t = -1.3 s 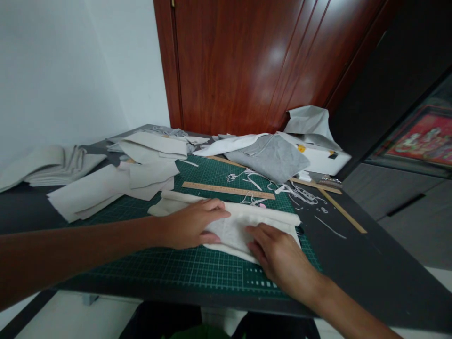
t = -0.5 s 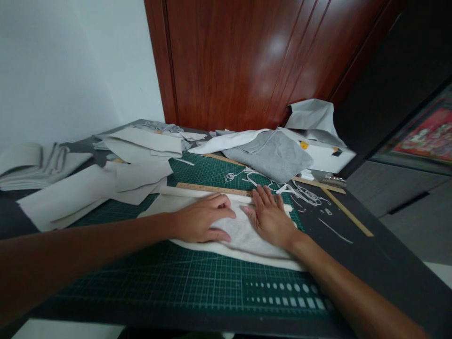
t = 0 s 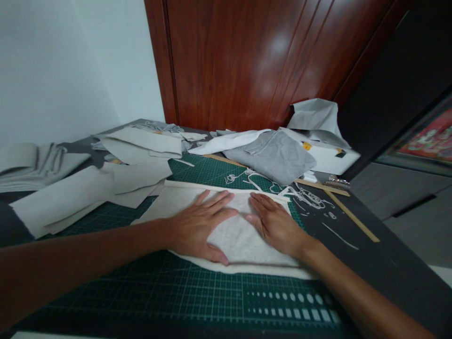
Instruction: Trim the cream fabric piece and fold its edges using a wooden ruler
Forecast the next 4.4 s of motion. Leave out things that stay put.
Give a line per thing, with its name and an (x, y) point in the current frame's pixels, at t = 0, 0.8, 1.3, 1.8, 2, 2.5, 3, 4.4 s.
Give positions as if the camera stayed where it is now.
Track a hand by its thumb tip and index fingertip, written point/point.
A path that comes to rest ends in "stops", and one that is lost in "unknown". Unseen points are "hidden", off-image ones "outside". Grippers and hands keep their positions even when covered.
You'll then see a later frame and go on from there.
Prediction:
cream fabric piece: (230, 232) (228, 240) (217, 236) (215, 234) (211, 233) (212, 234) (210, 232) (213, 240)
wooden ruler: (177, 191) (177, 191) (177, 191) (177, 191) (177, 191) (177, 191) (177, 191) (252, 212)
left hand: (227, 269)/(237, 214) (237, 290)/(238, 251) (255, 274)/(260, 219) (255, 275)/(260, 213) (254, 273)/(260, 213) unknown

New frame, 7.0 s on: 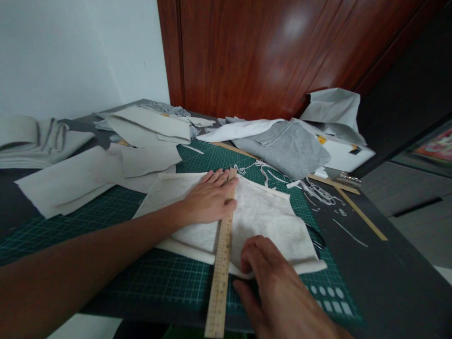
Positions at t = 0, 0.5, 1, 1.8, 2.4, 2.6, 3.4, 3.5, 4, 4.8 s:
cream fabric piece: (227, 223) (229, 225) (227, 224) (227, 225) (221, 230) (224, 229) (220, 231) stops
wooden ruler: (225, 237) (224, 234) (220, 236) (216, 232) (215, 235) (218, 234) stops
black scissors: (315, 237) (315, 237) (315, 237) (315, 237) (315, 237) (315, 237) (340, 223) (343, 223) (351, 223) (351, 223)
left hand: (235, 201)/(236, 179) (233, 196)/(235, 177) (232, 196)/(234, 176) (230, 193)/(233, 175) (232, 195)/(240, 189) (240, 205)/(241, 185) (243, 208)/(240, 182) (242, 208)/(240, 182) (244, 208)/(239, 176) (241, 204)/(247, 179)
right hand: (247, 282)/(238, 274) (251, 294)/(226, 278) (240, 297)/(220, 279) (227, 290)/(215, 292) (273, 261)/(252, 258) (317, 241)/(302, 224) (361, 244)/(354, 237) (364, 243)/(357, 237) (290, 197)/(291, 194) (287, 208)/(282, 202)

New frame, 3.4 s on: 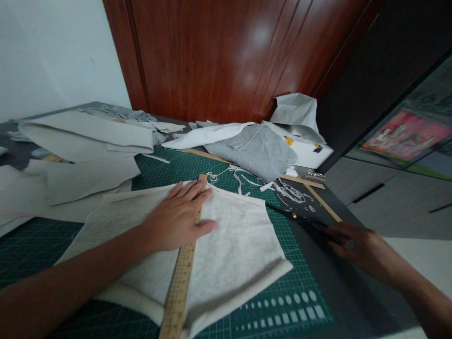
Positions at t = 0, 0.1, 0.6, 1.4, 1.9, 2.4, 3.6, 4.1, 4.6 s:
cream fabric piece: (189, 254) (188, 254) (191, 252) (187, 254) (178, 256) (177, 254) (183, 250) stops
pink tailor's chalk: hidden hidden hidden (255, 214) hidden hidden hidden hidden (256, 204)
thin white fabric scraps: (239, 182) (239, 182) (239, 182) (239, 182) (239, 182) (246, 188) (274, 185) (256, 180) (254, 183)
left hand: (215, 223)/(212, 194) (214, 223)/(212, 194) (216, 223)/(209, 187) (212, 219)/(218, 189) (206, 216)/(214, 186) (199, 212)/(206, 208) (204, 213)/(205, 184) (207, 212)/(206, 188) (207, 215)/(205, 188)
right hand: (329, 241)/(323, 235) (332, 239)/(326, 234) (262, 204)/(264, 200) (260, 216)/(256, 210) (233, 272)/(209, 271) (235, 225)/(237, 198) (235, 188)/(231, 178) (260, 191)/(264, 192) (248, 203)/(252, 208)

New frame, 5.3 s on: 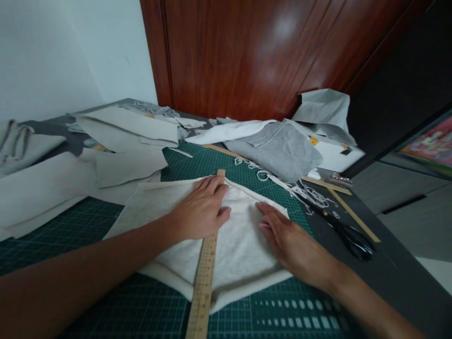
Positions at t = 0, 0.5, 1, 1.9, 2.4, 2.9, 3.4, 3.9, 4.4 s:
cream fabric piece: (210, 239) (209, 239) (211, 241) (218, 245) (216, 242) (216, 233) (215, 231) (211, 232) (210, 230)
wooden ruler: (209, 243) (209, 242) (211, 245) (212, 243) (212, 244) (212, 235) (212, 231) stops
pink tailor's chalk: (251, 204) (232, 205) (242, 226) hidden hidden (227, 338) (233, 217) (233, 190) (235, 189)
left hand: (228, 208)/(228, 195) (226, 208)/(230, 194) (228, 209)/(230, 189) (225, 204)/(230, 185) (227, 204)/(235, 188) (225, 197)/(231, 181) stops
right hand: (261, 226)/(253, 207) (231, 208)/(223, 200) (240, 228)/(232, 215) unknown

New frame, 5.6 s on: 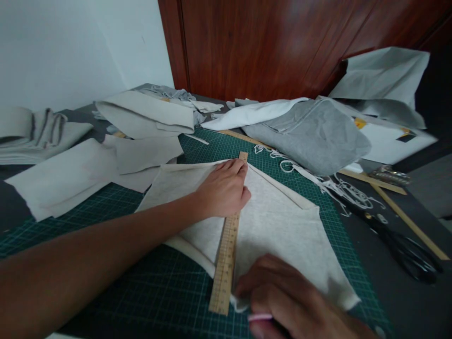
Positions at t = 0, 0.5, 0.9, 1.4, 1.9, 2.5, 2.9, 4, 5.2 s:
pink tailor's chalk: (260, 317) outside outside (265, 302) (256, 189) stops
left hand: (246, 188)/(248, 170) (245, 187)/(247, 168) (246, 186)/(246, 168) (244, 185)/(245, 179) (242, 185)/(245, 179) (244, 186)/(246, 179) (244, 187)/(247, 180) (248, 193)/(246, 181) (239, 195)/(252, 186)
right hand: (248, 323)/(249, 331) outside outside (259, 302)/(253, 311) (253, 190)/(245, 181) (254, 189)/(246, 180) stops

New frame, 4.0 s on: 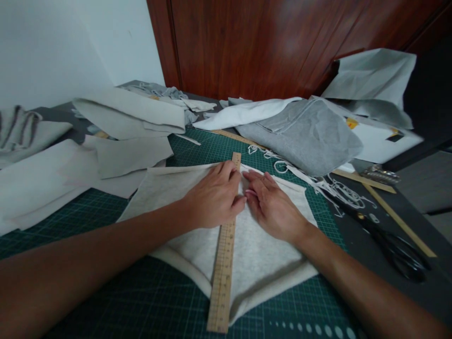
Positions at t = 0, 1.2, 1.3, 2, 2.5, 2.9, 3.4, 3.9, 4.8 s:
wooden ruler: (227, 233) (216, 235) (210, 233) (217, 233) (226, 234) stops
left hand: (242, 196)/(240, 183) (232, 198)/(245, 189) (226, 192)/(233, 196) (228, 194)/(230, 200) (235, 190)/(239, 185) (230, 193)/(234, 190) (233, 193)/(241, 187) (234, 194)/(243, 184) (234, 196)/(242, 179)
right hand: (248, 194)/(240, 181) (248, 193)/(240, 179) (248, 193)/(240, 179) (248, 187)/(242, 175) (247, 188)/(244, 172) (247, 190)/(242, 176) (248, 188)/(244, 172) (250, 189)/(245, 175) (250, 190)/(246, 179)

